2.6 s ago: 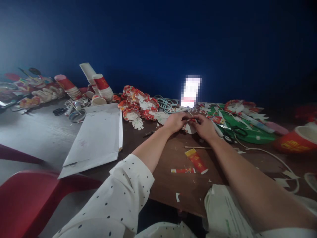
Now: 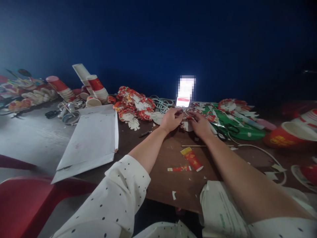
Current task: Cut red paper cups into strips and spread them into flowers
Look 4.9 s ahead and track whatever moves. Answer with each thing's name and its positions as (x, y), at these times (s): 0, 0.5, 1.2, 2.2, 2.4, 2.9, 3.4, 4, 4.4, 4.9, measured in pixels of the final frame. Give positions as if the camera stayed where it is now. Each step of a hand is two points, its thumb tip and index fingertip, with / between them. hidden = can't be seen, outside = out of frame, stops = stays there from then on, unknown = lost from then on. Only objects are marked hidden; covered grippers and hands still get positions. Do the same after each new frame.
left hand: (184, 115)/(184, 110) (183, 119)/(185, 115) stops

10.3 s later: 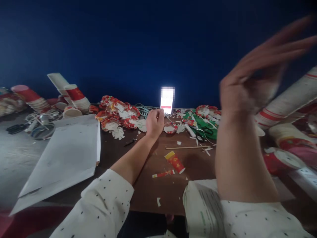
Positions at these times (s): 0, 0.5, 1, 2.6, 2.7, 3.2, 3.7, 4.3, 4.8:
red and white paper cup flower: (170, 129) (170, 129) (170, 129) (170, 119) (173, 119) (177, 119) stops

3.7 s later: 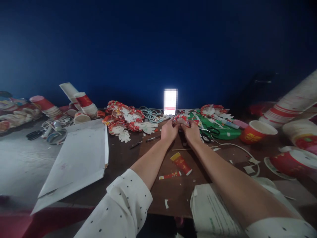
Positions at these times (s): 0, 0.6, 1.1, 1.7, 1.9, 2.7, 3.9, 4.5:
red and white paper cup flower: (181, 121) (180, 121) (181, 122) (180, 123) (180, 123) (180, 123) (179, 129) (177, 128)

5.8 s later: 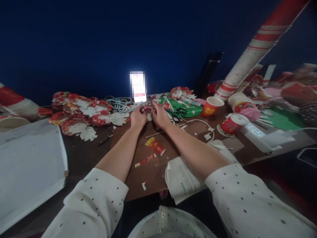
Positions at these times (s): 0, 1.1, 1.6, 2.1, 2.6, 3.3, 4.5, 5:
red and white paper cup flower: (149, 113) (146, 112) (147, 113) (139, 115) (133, 107) (137, 109) (139, 112) (136, 112)
right hand: (151, 111)/(151, 102) (150, 110)/(150, 101) (112, 127)/(112, 104) unknown

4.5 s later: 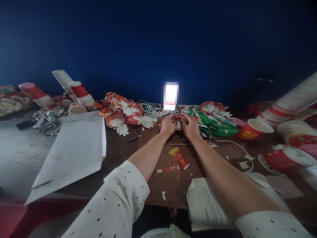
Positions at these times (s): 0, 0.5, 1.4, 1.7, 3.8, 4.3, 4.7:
red and white paper cup flower: (179, 122) (176, 121) (176, 121) (175, 122) (184, 114) (183, 115) (182, 116)
left hand: (176, 120)/(178, 117) (172, 118)/(172, 114) (173, 118)/(173, 114) (173, 118)/(173, 114) (176, 117)/(176, 116) stops

